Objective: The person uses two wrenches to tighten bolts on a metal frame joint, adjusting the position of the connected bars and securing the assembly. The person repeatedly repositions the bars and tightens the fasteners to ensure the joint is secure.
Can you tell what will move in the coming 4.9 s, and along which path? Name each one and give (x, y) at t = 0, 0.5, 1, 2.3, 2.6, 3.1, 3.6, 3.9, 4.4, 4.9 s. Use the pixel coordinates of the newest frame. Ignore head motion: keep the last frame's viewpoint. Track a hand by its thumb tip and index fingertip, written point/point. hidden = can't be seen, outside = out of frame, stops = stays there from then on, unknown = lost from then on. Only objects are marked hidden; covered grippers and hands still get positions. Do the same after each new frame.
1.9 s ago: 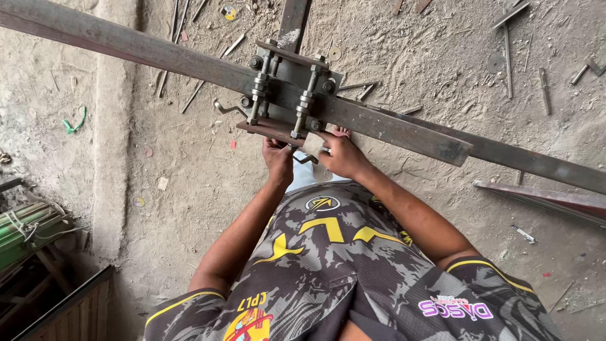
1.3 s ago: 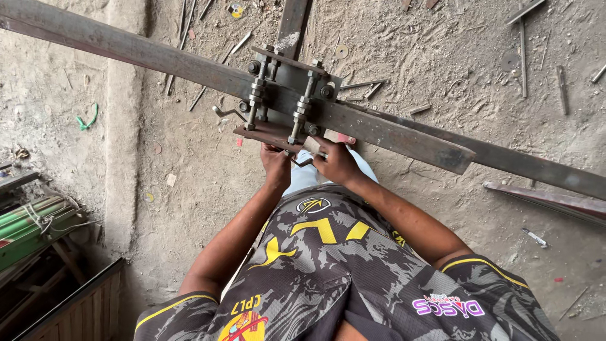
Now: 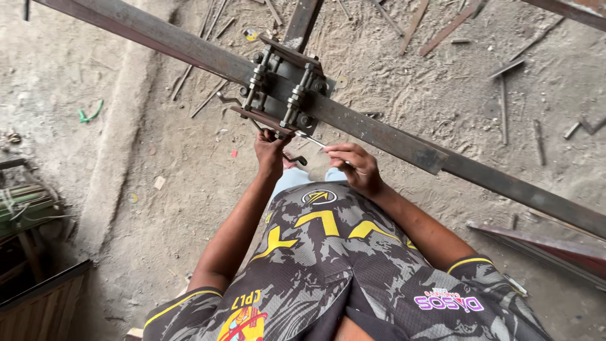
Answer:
offset ring wrench: (261, 130) (264, 134) (264, 132) (263, 130) (261, 128) (259, 145) (289, 170) (292, 169) (299, 164) (315, 165)
silver combination wrench: (320, 145) (323, 138) (324, 141) (309, 139) (297, 129) (294, 131) (306, 126) (309, 120) (308, 122) (315, 136)
left hand: (289, 136)/(271, 137) (289, 136)/(277, 127) (289, 134)/(276, 124) (289, 135)/(274, 124) (291, 134)/(275, 125) (271, 150)/(274, 155) (288, 169)/(291, 183) (299, 176)/(304, 181) (311, 177)/(310, 174) (329, 167)/(327, 158)
right hand: (334, 160)/(331, 154) (338, 159)/(330, 153) (334, 152)/(330, 142) (307, 144)/(300, 135) (298, 133)/(295, 122) (291, 136)/(290, 128) (301, 130)/(303, 128) (303, 123)/(304, 123) (308, 126)/(307, 123) (327, 144)/(327, 142)

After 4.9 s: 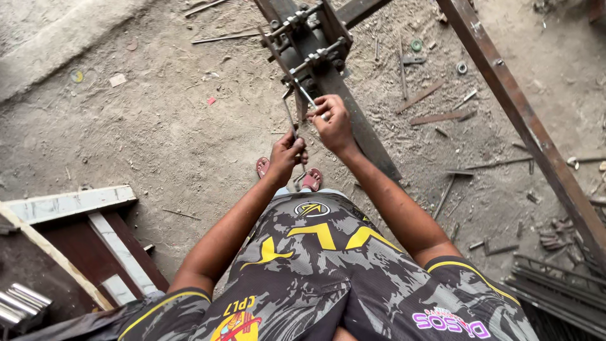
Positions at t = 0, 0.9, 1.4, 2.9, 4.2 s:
left hand: (303, 139)/(305, 132) (288, 140)/(291, 131) (290, 132)/(294, 136) (293, 144)/(294, 123) (306, 115)/(302, 114)
right hand: (316, 114)/(317, 112) (318, 107)/(317, 105) (320, 106)/(318, 103) (320, 103)/(317, 100) (320, 100)/(317, 97)

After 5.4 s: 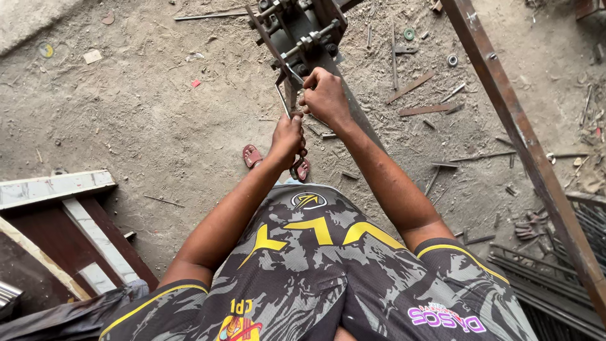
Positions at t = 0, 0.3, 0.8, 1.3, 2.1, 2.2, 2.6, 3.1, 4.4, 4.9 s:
left hand: (297, 116)/(302, 116) (299, 124)/(295, 119) (301, 128)/(296, 122) (303, 121)/(299, 120) (304, 122)/(297, 118) (304, 122)/(297, 118) (303, 122)/(297, 118) (305, 124)/(295, 119) stops
right hand: (310, 89)/(305, 86) (311, 91)/(306, 89) (313, 88)/(307, 86) (315, 85)/(315, 77) (302, 81)/(298, 75) (304, 78)/(300, 67) (301, 79)/(295, 50) (309, 82)/(295, 50) (306, 85)/(294, 51) (307, 88)/(290, 53)

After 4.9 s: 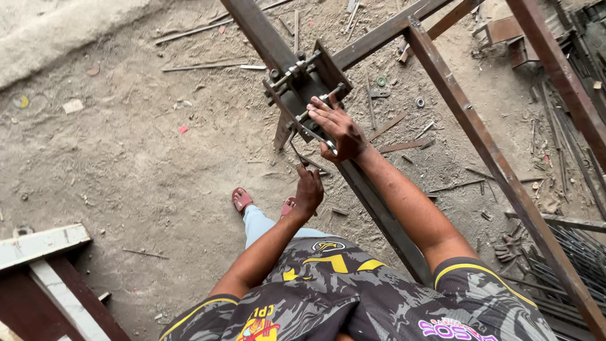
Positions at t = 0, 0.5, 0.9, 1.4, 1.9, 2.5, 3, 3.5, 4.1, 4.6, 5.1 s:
offset ring wrench: (304, 164) (303, 165) (306, 168) (306, 167) (274, 182) (247, 78) (233, 84) (258, 91) (316, 243) (315, 289) outside
silver combination wrench: (321, 139) (324, 137) (324, 137) (323, 136) (321, 137) (320, 136) (327, 141) (325, 244) (285, 309) (292, 283) (203, 330)
left hand: (317, 172)/(304, 164) (316, 172)/(309, 170) (311, 166)/(314, 174) (309, 166)/(312, 177) (276, 178)/(282, 190) (266, 82)/(260, 94) (243, 95)/(240, 104) (251, 88)/(252, 106) (311, 248)/(295, 248) (316, 297)/(299, 297) outside
right hand: (327, 141)/(312, 111) (330, 137)/(317, 107) (329, 136)/(333, 137) (331, 139)/(335, 138) (330, 142)/(334, 140) (326, 142)/(331, 137) (334, 158)/(339, 153) (323, 258)/(326, 265) (284, 337)/(283, 330) (265, 282)/(273, 282) (213, 331)/(219, 324)

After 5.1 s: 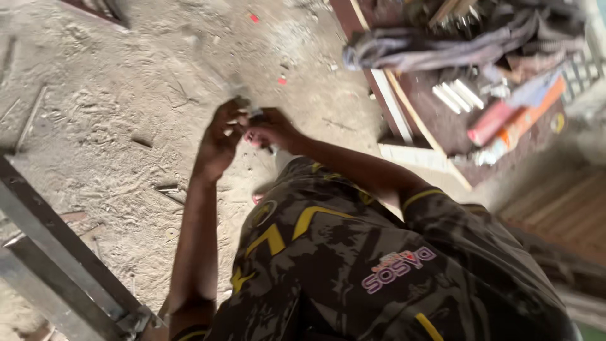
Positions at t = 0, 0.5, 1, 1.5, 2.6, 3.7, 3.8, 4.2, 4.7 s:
offset ring wrench: (248, 118) (379, 44) outside hidden hidden hidden hidden hidden hidden
silver combination wrench: (259, 123) (383, 49) outside hidden hidden hidden hidden hidden hidden
long steel bar: (62, 294) (62, 294) hidden hidden outside outside outside outside (128, 323)
left hand: (240, 123)/(240, 103) (224, 203)/(223, 204) (251, 205)/(251, 206) (263, 222)/(261, 224) outside outside outside outside outside
right hand: (247, 124)/(245, 123) (374, 53)/(374, 65) outside outside (96, 300)/(66, 331) (73, 284)/(47, 310) (97, 302)/(72, 324) (91, 298)/(65, 322) outside

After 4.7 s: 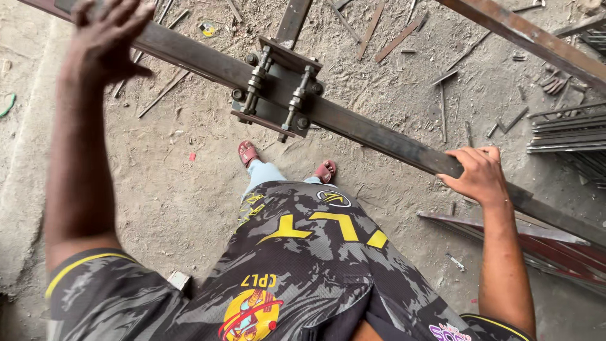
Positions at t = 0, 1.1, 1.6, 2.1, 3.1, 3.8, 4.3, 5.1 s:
long steel bar: (303, 102) (282, 94) (287, 97) (281, 92) (286, 90) stops
left hand: (155, 80)/(153, 7) (226, 101)/(234, 61) (191, 53)/(202, 38) (161, 39)/(168, 23) (298, 116)/(283, 101) (311, 102)/(294, 102) (311, 103)/(295, 101) (271, 81)/(254, 77)
right hand: (441, 177)/(450, 156) (356, 143)/(363, 119) (378, 153)/(385, 133) (349, 142)/(357, 118) (323, 56)/(321, 58) (311, 57)/(314, 63) (307, 59)/(315, 62) (263, 35)/(283, 44)

